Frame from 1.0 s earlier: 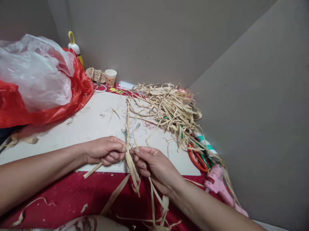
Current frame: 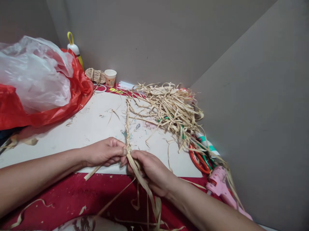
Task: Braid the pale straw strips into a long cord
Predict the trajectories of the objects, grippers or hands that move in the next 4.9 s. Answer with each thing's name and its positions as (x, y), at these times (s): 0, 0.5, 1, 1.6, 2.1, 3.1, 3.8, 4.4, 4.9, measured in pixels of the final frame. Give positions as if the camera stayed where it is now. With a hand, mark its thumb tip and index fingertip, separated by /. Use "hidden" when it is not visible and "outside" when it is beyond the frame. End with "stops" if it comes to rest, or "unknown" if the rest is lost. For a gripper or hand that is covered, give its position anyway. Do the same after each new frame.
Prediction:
long pale straw strip: (147, 187) (147, 183) (148, 183) (152, 178) (157, 178) (155, 178) (150, 181) (155, 178) (160, 176)
right hand: (130, 157)/(124, 162) (130, 154)/(129, 169) (131, 156)/(132, 164) (128, 155)/(132, 162) (128, 152)/(125, 163) (131, 151)/(134, 157) (131, 147)/(134, 160) (129, 153)/(132, 163) (130, 154)/(130, 163)

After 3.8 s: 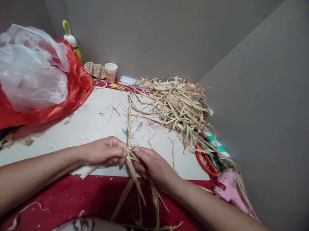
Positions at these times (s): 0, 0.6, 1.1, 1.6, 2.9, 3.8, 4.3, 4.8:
braided straw cord: (129, 137) (129, 138) (129, 137) (129, 137) (126, 139) (131, 140) (128, 140) (125, 143)
long pale straw strip: (153, 187) (158, 185) (164, 182) (165, 185) hidden hidden hidden hidden
left hand: (127, 156)/(122, 165) (129, 155)/(121, 164) (130, 156)/(122, 166) (129, 158)/(120, 165) (133, 153)/(126, 164) (127, 158)/(122, 168) (124, 161)/(118, 170) (119, 172)/(120, 172)
right hand: (132, 149)/(135, 163) (129, 157)/(132, 167) (131, 156)/(130, 166) (133, 158)/(143, 167) (125, 165)/(127, 175) (127, 163)/(130, 175) (126, 160)/(123, 172) (120, 162)/(129, 181)

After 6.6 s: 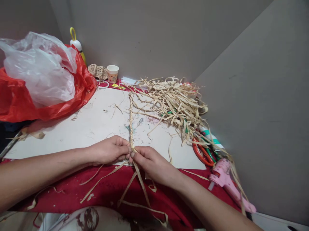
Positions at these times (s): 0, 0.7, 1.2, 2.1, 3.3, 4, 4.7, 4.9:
braided straw cord: (131, 131) (133, 132) (134, 134) (131, 132) (133, 137) (133, 136) (133, 138) (132, 138)
left hand: (134, 151)/(131, 161) (136, 150)/(132, 161) (137, 150)/(134, 161) (134, 150)/(128, 160) (132, 152)/(131, 152) (136, 153)/(128, 162) (142, 161)/(136, 169) (138, 161)/(133, 169)
right hand: (131, 153)/(132, 164) (143, 160)/(141, 169) (129, 172)/(128, 170) (131, 150)/(135, 164) (134, 155)/(131, 161) (135, 158)/(139, 169) (131, 182)/(132, 185) (144, 163)/(142, 165)

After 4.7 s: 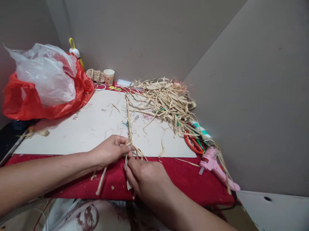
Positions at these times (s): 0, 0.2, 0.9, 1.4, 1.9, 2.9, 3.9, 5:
left hand: (137, 147)/(133, 154) (134, 147)/(130, 154) (122, 148)/(118, 153) (117, 158)/(118, 158) (124, 149)/(124, 153) (132, 147)/(126, 156) (133, 149)/(129, 156) (116, 188)/(121, 183)
right hand: (129, 167)/(130, 171) (139, 148)/(138, 151) (125, 145)/(128, 157) (124, 148)/(131, 158) (129, 147)/(128, 154) (134, 149)/(140, 158) (136, 149)/(135, 153) (126, 150)/(123, 158)

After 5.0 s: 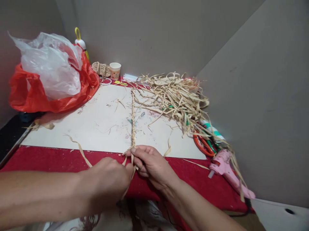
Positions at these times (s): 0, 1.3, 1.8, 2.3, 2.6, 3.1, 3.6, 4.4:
braided straw cord: (133, 127) (135, 125) (137, 126) (138, 123) (137, 121) (137, 124) stops
short pale straw strip: hidden hidden hidden (150, 163) (147, 161) (162, 165) (145, 173) (135, 178)
left hand: (119, 185)/(124, 180) (138, 148)/(131, 154) (141, 148)/(138, 158) (144, 144)/(136, 154) (140, 140)/(133, 151) (142, 145)/(137, 156) (144, 146)/(142, 157) (146, 147)/(142, 155)
right hand: (131, 148)/(128, 155) (141, 154)/(147, 167) (135, 161)/(135, 163) (161, 160)/(162, 170) (150, 165)/(150, 168) (156, 154)/(159, 161) (140, 160)/(145, 168) (136, 161)/(141, 174)

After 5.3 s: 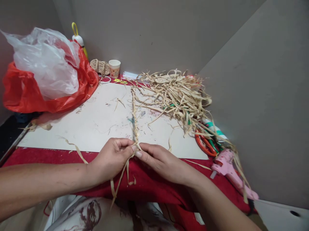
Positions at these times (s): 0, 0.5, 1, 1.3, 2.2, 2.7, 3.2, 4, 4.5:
short pale straw strip: (128, 171) (126, 171) (136, 175) (137, 178) hidden hidden hidden hidden hidden
left hand: (142, 149)/(143, 153) (140, 148)/(144, 157) (136, 151)/(143, 159) (131, 152)/(136, 162) (131, 156)/(132, 160) (130, 146)/(132, 146) (138, 152)/(137, 162) (135, 151)/(132, 161) (136, 153)/(129, 163)
right hand: (137, 152)/(132, 158) (136, 151)/(141, 154) (134, 150)/(132, 155) (133, 149)/(136, 165) (132, 149)/(137, 163) (134, 149)/(134, 159) (136, 149)/(136, 160) (135, 156)/(135, 164) (129, 164)/(129, 174)

